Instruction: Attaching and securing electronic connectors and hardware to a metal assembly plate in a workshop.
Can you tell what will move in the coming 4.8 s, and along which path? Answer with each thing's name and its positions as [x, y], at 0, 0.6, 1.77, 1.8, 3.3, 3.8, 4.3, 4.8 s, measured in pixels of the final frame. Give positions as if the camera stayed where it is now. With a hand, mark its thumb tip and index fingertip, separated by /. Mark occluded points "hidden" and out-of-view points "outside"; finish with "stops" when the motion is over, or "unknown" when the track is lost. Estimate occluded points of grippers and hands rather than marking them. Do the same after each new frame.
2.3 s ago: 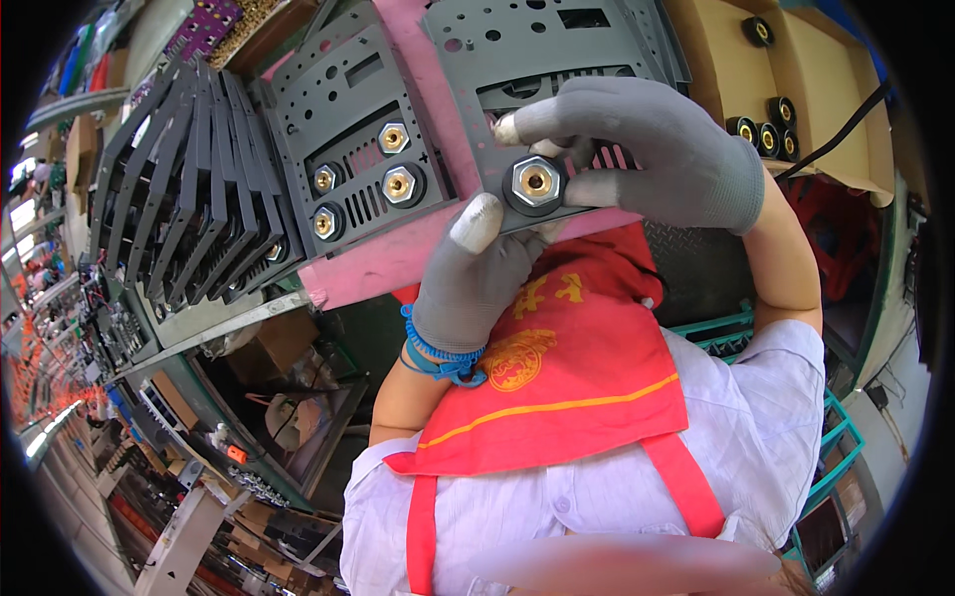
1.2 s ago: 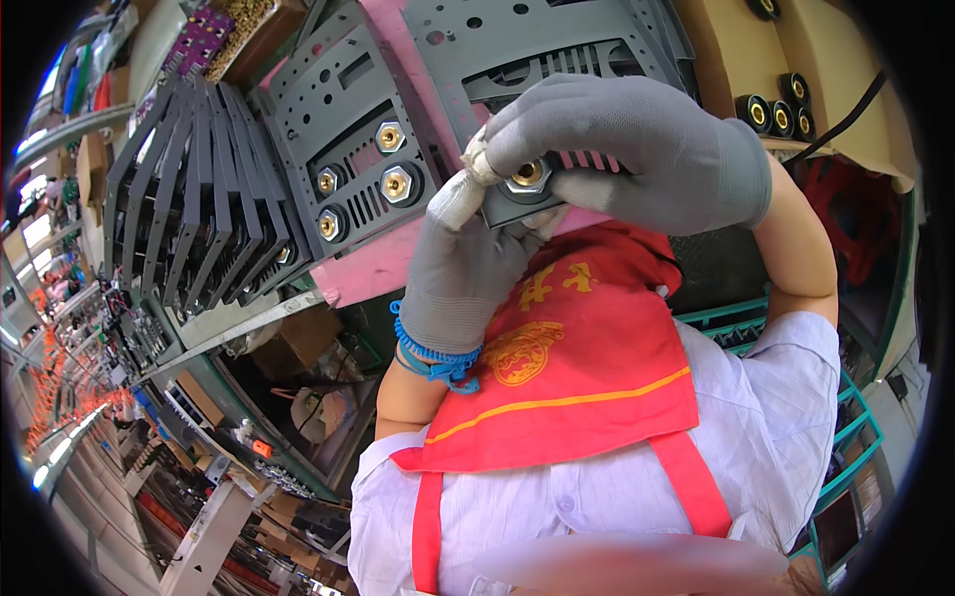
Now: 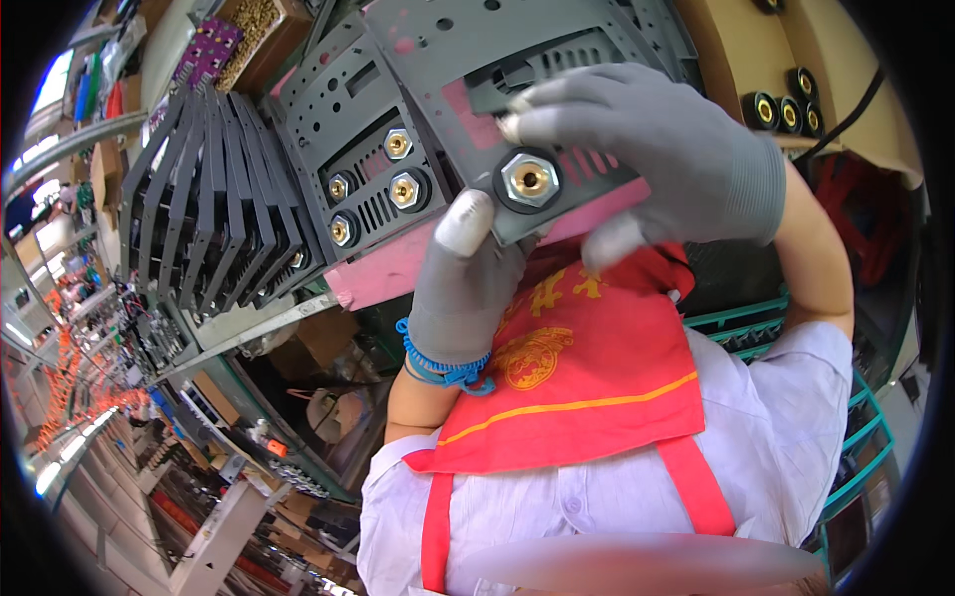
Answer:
gray perforated metal plate: [500, 74] [515, 82] [527, 63] [524, 61] [509, 45] stops
black and brass connector with hex nut: [528, 180] [544, 219] [540, 172] [537, 168] [490, 140] stops
black and brass connector: [770, 3] [770, 3] [770, 3] [770, 3] [653, 107] [555, 196] [555, 241] [572, 227]
silver hex nut with black washer: hidden hidden hidden hidden hidden hidden [570, 259] [594, 235]
left hand: [465, 193]/[527, 156] [528, 242]/[546, 169] [522, 173]/[561, 157] [519, 172]/[560, 156] [662, 239]/[627, 163] [537, 255]/[542, 191] [494, 275]/[567, 208] [525, 246]/[556, 200]
right hand: [593, 227]/[520, 139] [591, 226]/[555, 122] [567, 178]/[537, 138] [570, 170]/[542, 124] [647, 138]/[647, 36] [590, 248]/[574, 190] [668, 131]/[665, 91] [620, 231]/[610, 204]

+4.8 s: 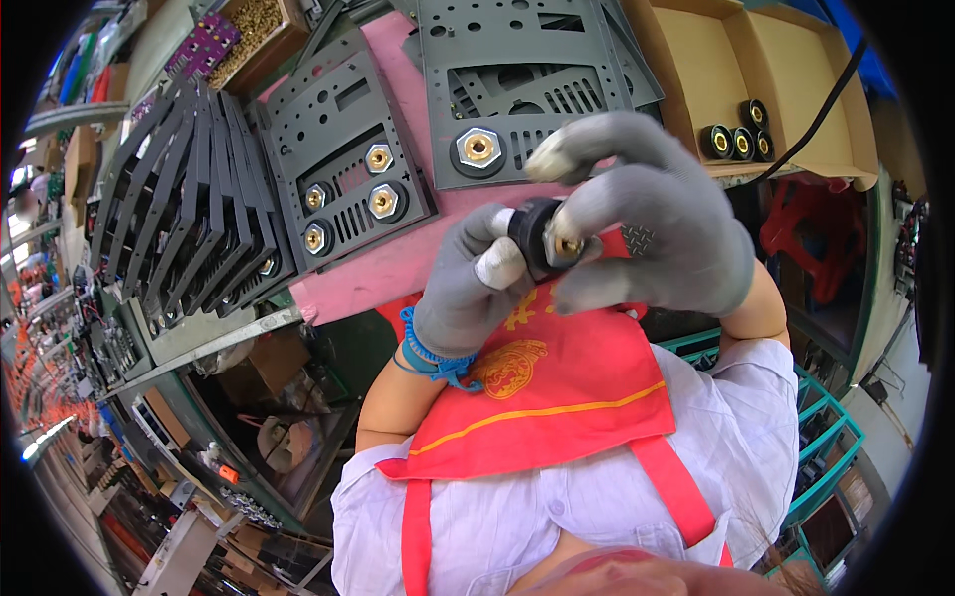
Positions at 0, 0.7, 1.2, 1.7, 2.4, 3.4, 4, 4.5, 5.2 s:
gray perforated metal plate: [519, 77] [519, 77] [529, 93] [531, 88] [542, 95] [551, 89] [555, 89] [557, 87] [313, 130]
black and brass connector with hex nut: [477, 150] [477, 150] [461, 164] [466, 145] [475, 147] [479, 138] [484, 138] [481, 134] [287, 221]
black and brass connector: [540, 237] [540, 223] [583, 188] [580, 175] [592, 174] [593, 175] [604, 174] [604, 167] [386, 166]
silver hex nut with black washer: [563, 238] [581, 209] [544, 113] [580, 172] [593, 174] [592, 174] [603, 173] [604, 168] [387, 166]
left hand: [499, 250]/[526, 211] [513, 220]/[571, 216] [545, 201]/[585, 178] [552, 183]/[587, 168] [553, 147]/[595, 148] [547, 136]/[597, 153] [558, 145]/[595, 157] [545, 135]/[593, 149] [374, 199]/[379, 159]
right hand: [586, 235]/[580, 205] [578, 242]/[589, 194] [566, 140]/[571, 116] [605, 187]/[594, 157] [630, 193]/[610, 166] [627, 188]/[612, 172] [618, 195]/[609, 158] [654, 204]/[671, 188] [381, 213]/[313, 162]

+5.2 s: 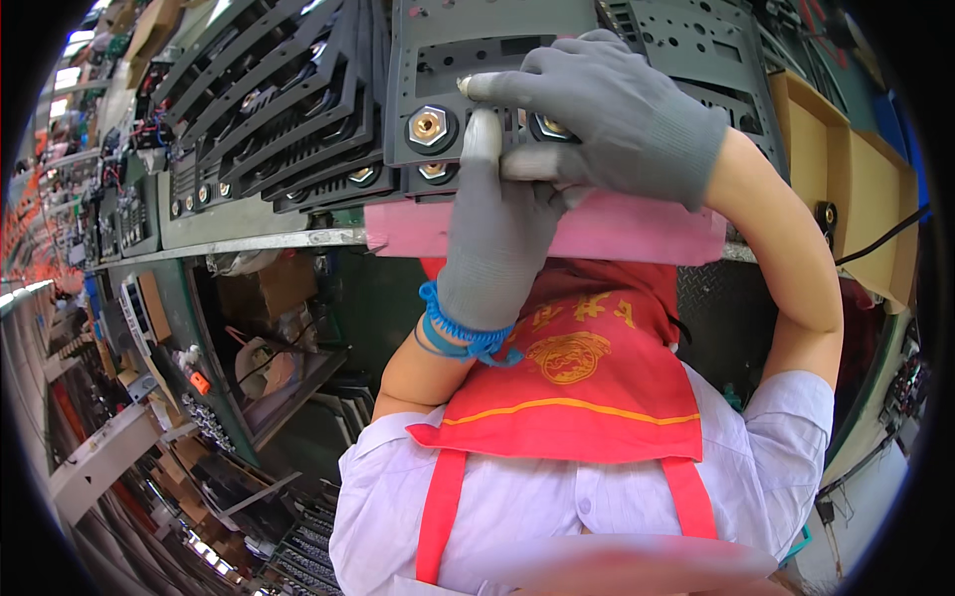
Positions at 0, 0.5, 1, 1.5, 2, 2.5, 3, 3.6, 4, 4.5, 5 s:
gray perforated metal plate: [689, 74] [689, 74] [686, 78] [666, 104] [669, 113] stops
black and brass connector: [552, 124] [526, 99] stops
silver hex nut with black washer: [552, 124] [526, 99] stops
black and brass connector: [835, 214] [835, 214] [823, 194] [807, 172] [693, 189] [668, 244] [644, 226] [639, 240] [653, 257] [631, 224] [641, 246]
silver hex nut with black washer: hidden hidden hidden hidden [721, 190] [694, 212] [668, 233] [660, 248] [671, 260] [640, 223] [655, 251]
left hand: [537, 147]/[542, 114] [662, 315]/[675, 302] [722, 186]/[725, 169] [675, 217]/[691, 188] [703, 246]/[694, 176] [662, 238]/[674, 221] [630, 228]/[666, 224] [617, 245]/[645, 231] [641, 237]/[677, 255] [608, 215]/[649, 208] [612, 244]/[639, 232]
right hand: [535, 164]/[487, 84] [596, 113]/[573, 72] [821, 205]/[820, 191] [792, 182]/[812, 138] [719, 217]/[738, 156] [664, 340]/[654, 333] [665, 278]/[690, 241] [651, 277]/[678, 242] [669, 296]/[682, 265] [650, 255]/[655, 221] [652, 281]/[673, 248]

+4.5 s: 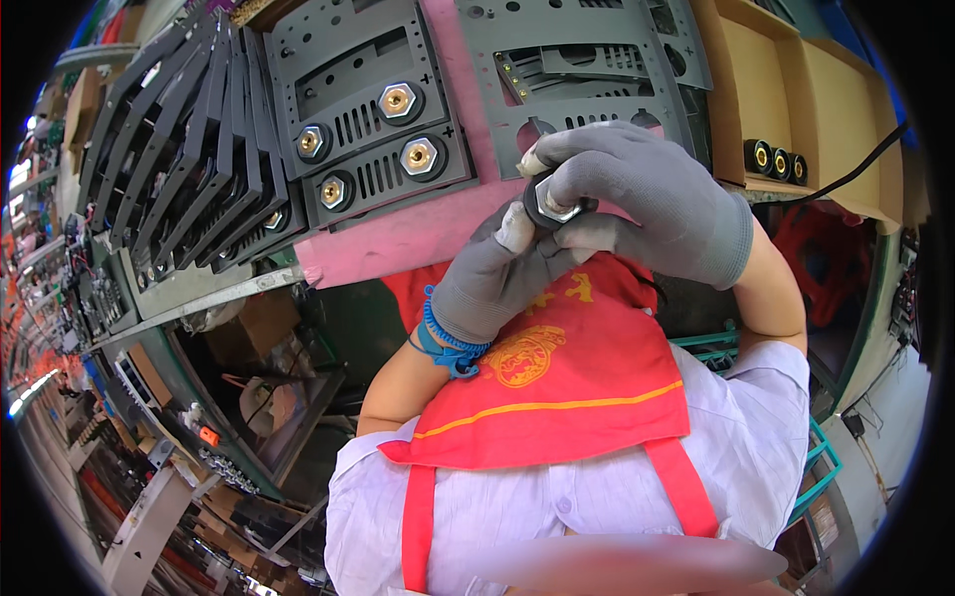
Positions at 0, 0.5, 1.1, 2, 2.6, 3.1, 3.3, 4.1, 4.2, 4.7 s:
gray perforated metal plate: [570, 67] [570, 67] [570, 67] [570, 67] [570, 67] [578, 95] [584, 100] [585, 88] stops
black and brass connector: [551, 203] [557, 228] [564, 235] [562, 214] [574, 216] [552, 196] [565, 199] [564, 179] stops
silver hex nut with black washer: [557, 201] [570, 235] [574, 233] [581, 216] [594, 111] [580, 123] [580, 136] [561, 179] stops
left hand: [512, 205]/[572, 178] [516, 240]/[555, 214] [526, 228]/[606, 218] [539, 222]/[584, 215] [534, 214]/[586, 211] [501, 215]/[554, 197] [520, 208]/[573, 181] [509, 180]/[574, 168] [508, 183]/[572, 173] [513, 183]/[576, 181]
right hand: [577, 235]/[567, 198] [575, 270]/[585, 232] [596, 273]/[582, 232] [595, 253]/[601, 220] [602, 149]/[607, 120] [587, 155]/[592, 127] [591, 168]/[594, 139] [599, 204]/[582, 164] [602, 203]/[582, 174] [605, 206]/[583, 166]

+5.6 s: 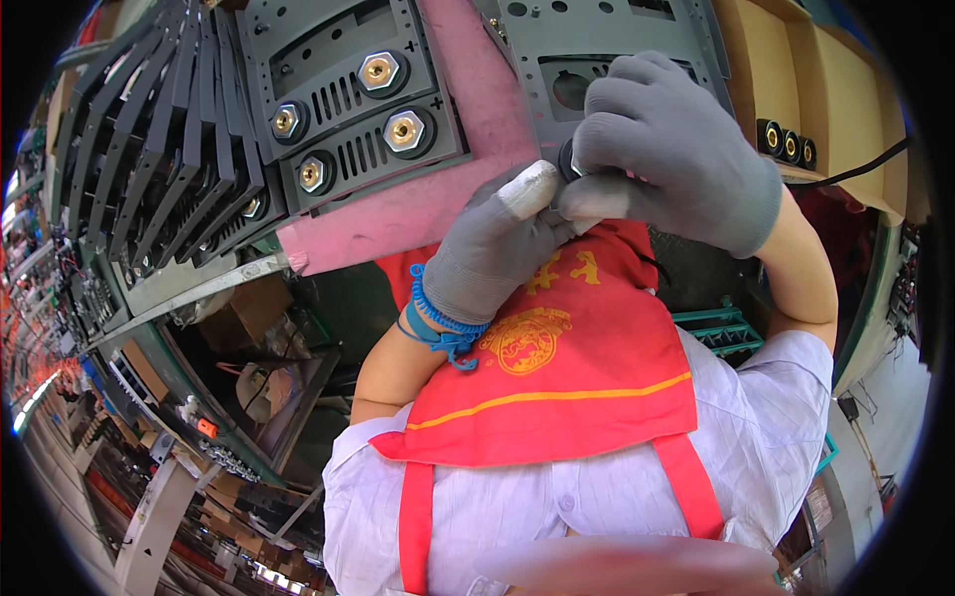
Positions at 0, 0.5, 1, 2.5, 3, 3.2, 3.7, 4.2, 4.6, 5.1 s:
black and brass connector: [571, 161] [590, 156] [580, 149] hidden [580, 138] [580, 138] [580, 138] [618, 129] [554, 146] [523, 104]
silver hex nut with black washer: [571, 161] [588, 156] [580, 149] hidden [580, 138] [580, 138] [580, 138] [618, 129] [554, 146] [523, 104]
black and brass connector: [768, 137] [768, 137] hidden [663, 204] [621, 243] [605, 256] [640, 238] [673, 148] [650, 164] [649, 177]
silver hex nut with black washer: hidden hidden hidden [700, 208] [641, 258] [621, 274] [661, 247] [659, 47] [643, 90] [624, 69]
left hand: [527, 162]/[592, 164] [517, 162]/[584, 160] [509, 154]/[578, 150] [652, 282]/[651, 195] [600, 265]/[614, 235] [542, 285]/[617, 237] [598, 228]/[643, 218] [643, 144]/[666, 138] [653, 220]/[668, 175] [606, 184]/[643, 166]
right hand: [587, 200]/[590, 151] [610, 186]/[580, 141] [665, 178]/[699, 162] [673, 256]/[691, 150] [637, 353]/[624, 353] [742, 173]/[757, 133] [639, 273]/[676, 242] [663, 84]/[671, 61] [660, 119]/[670, 95] [633, 102]/[642, 76]

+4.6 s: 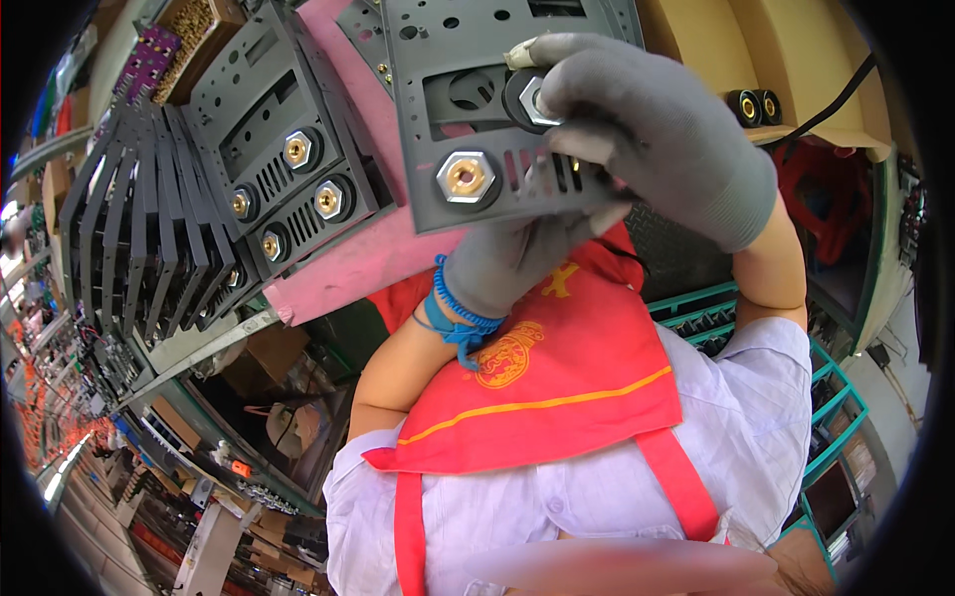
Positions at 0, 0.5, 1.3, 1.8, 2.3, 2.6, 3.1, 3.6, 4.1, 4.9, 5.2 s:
gray perforated metal plate: [507, 86] [494, 74] [500, 70] [513, 73] [523, 70] [533, 74] [506, 68] [268, 143] [258, 137] stops
gray perforated metal plate: hidden hidden hidden hidden hidden hidden hidden [519, 1] [519, 1] [500, 50] [478, 45]
black and brass connector: [467, 177] [429, 144] [426, 138] [439, 137] [448, 136] [457, 138] [431, 149] [243, 249] [253, 254] stops
silver hex nut with black washer: [467, 177] [429, 144] [426, 138] [439, 137] [448, 136] [457, 138] [431, 149] [243, 249] [253, 254] stops
black and brass connector: [579, 167] [575, 184] [577, 155] [583, 159] [589, 163] [604, 162] [575, 170] [434, 181] [314, 205] stops
silver hex nut with black washer: [534, 98] [519, 79] [576, 154] [582, 159] [587, 164] [605, 162] [573, 171] [430, 182] [314, 205] stops
black and brass connector with hex nut: [745, 107] [745, 107] [745, 107] [745, 107] [745, 107] [745, 107] [745, 107] [745, 107] [745, 107] [738, 10] [565, 120]
left hand: [595, 224]/[605, 173] [527, 202]/[575, 169] [513, 125]/[562, 126] [529, 138]/[576, 147] [539, 141]/[585, 146] [542, 136]/[579, 139] [531, 148]/[562, 149] [302, 247]/[339, 193] [468, 371]/[464, 330] [544, 170]/[560, 132] [568, 197]/[537, 141]
right hand: [565, 122]/[566, 94] [540, 110]/[540, 80] [616, 182]/[599, 141] [623, 184]/[606, 154] [626, 193]/[602, 148] [630, 198]/[653, 140] [606, 192]/[561, 149] [349, 236]/[258, 206] [390, 164]/[345, 109] [719, 43]/[725, 2] [567, 147]/[550, 48]

